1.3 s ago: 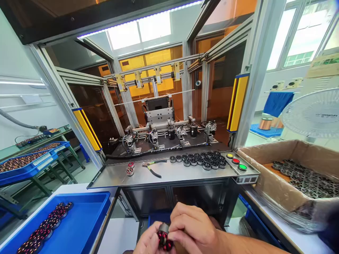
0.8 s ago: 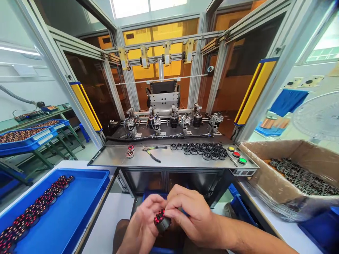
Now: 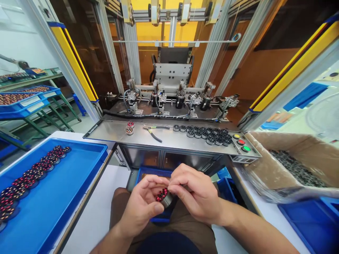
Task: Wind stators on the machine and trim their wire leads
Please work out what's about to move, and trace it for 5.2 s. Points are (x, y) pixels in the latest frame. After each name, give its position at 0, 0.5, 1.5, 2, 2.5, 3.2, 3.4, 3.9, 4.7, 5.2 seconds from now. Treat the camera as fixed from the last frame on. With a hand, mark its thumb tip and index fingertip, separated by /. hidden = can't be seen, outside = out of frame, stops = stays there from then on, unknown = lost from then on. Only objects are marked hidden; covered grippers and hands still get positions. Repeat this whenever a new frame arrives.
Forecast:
stator with red wire windings: (164, 197) (157, 182) (170, 191) (167, 185) (167, 188) (162, 202) (149, 203) (128, 182) (137, 179) (145, 184)
wire cutters with green and black handles: (152, 131) (152, 131) (152, 131) (152, 131) (152, 131) (152, 131) (152, 131) (152, 131) (172, 198) (166, 207)
left hand: (160, 207)/(161, 183) (156, 191)/(153, 179) (166, 203)/(159, 173) (166, 198)/(166, 178) (168, 199)/(167, 181) (155, 211)/(167, 195) (147, 212)/(153, 196) (127, 187)/(126, 177) (136, 178)/(138, 170) (147, 188)/(145, 174)
right hand: (172, 184)/(170, 191) (171, 182)/(173, 193) (167, 203)/(168, 183) (175, 208)/(176, 191) (175, 187)/(181, 194) (173, 196)/(171, 203) (167, 175)/(169, 179) (150, 139)/(151, 128) (170, 217)/(165, 189) (168, 223)/(157, 192)

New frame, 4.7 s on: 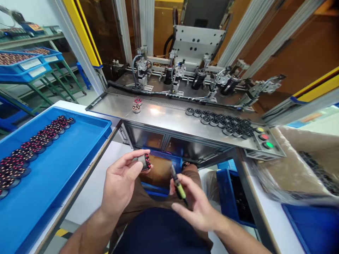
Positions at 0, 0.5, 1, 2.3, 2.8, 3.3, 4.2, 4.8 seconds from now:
stator with red wire windings: (144, 162) (153, 169) (155, 170) (155, 176) (155, 176) (155, 176) (153, 176) (148, 174)
wire cutters with green and black handles: (179, 186) (173, 195) (175, 193) (173, 190) (176, 185) (189, 196) (180, 199) (182, 180)
left hand: (142, 161)/(145, 153) (154, 174)/(153, 159) (156, 176)/(156, 161) (151, 180)/(155, 173) (152, 181)/(157, 175) (152, 182)/(159, 172) (144, 187)/(145, 174) (147, 184)/(134, 165)
right hand: (174, 203)/(172, 175) (172, 208)/(165, 179) (176, 203)/(168, 180) (174, 203)/(166, 174) (176, 197)/(169, 171) (194, 219)/(184, 182) (190, 232)/(176, 188) (186, 196)/(175, 168)

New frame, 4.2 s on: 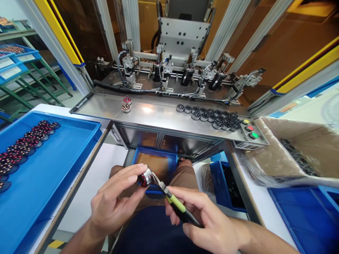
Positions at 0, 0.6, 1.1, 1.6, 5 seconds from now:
stator with red wire windings: (145, 178) (139, 176) (114, 181) (34, 171) hidden
wire cutters with green and black handles: (173, 199) (175, 178) (162, 109) (158, 110) hidden
left hand: (137, 189)/(135, 177) (140, 187)/(124, 169) (104, 188)/(111, 160) (42, 171)/(30, 164) unknown
right hand: (186, 229)/(168, 188) (180, 194)/(167, 167) (163, 116)/(161, 108) (159, 115)/(161, 109) unknown

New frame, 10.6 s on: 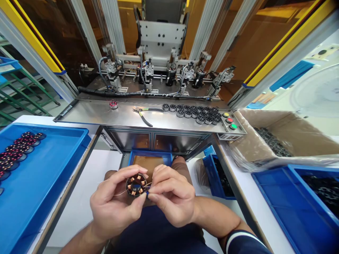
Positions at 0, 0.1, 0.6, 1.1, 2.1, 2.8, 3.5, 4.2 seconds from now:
stator with copper wire windings: (136, 186) (136, 186) (143, 187) (142, 184) (144, 176) (145, 179) (143, 179) (145, 184)
left hand: (143, 189)/(139, 171) (143, 190)/(140, 171) (148, 197)/(153, 177) (150, 192)/(140, 173) (135, 178)/(144, 170) (127, 196)/(131, 169) (146, 191)/(136, 174) (143, 200)/(132, 173)
right hand: (151, 197)/(150, 197) (152, 199)/(150, 192) (144, 212)/(147, 201) (159, 190)/(155, 185) (157, 183)/(152, 182) (156, 176)/(155, 180) (156, 174)/(155, 181) (154, 177)/(154, 182)

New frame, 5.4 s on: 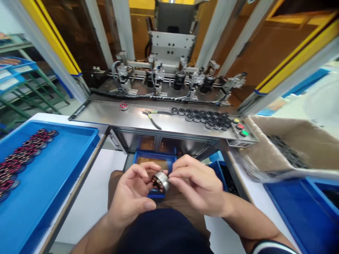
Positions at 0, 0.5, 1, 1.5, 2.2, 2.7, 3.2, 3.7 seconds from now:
stator with copper wire windings: (160, 182) (155, 184) (155, 199) (161, 191) (163, 182) (154, 172) (165, 181) (157, 176)
left hand: (153, 202)/(148, 175) (152, 199)/(157, 181) (152, 192)/(170, 201) (147, 176)/(172, 187) (160, 191)/(156, 175) (157, 184)/(150, 171) (160, 200)/(149, 162) (158, 187)/(158, 166)
right hand: (173, 179)/(170, 182) (172, 186)/(166, 190) (168, 190)/(165, 195) (173, 187)/(174, 189) (176, 178)/(176, 181) (162, 190)/(161, 193) (161, 200)/(165, 173) (174, 189)/(172, 190)

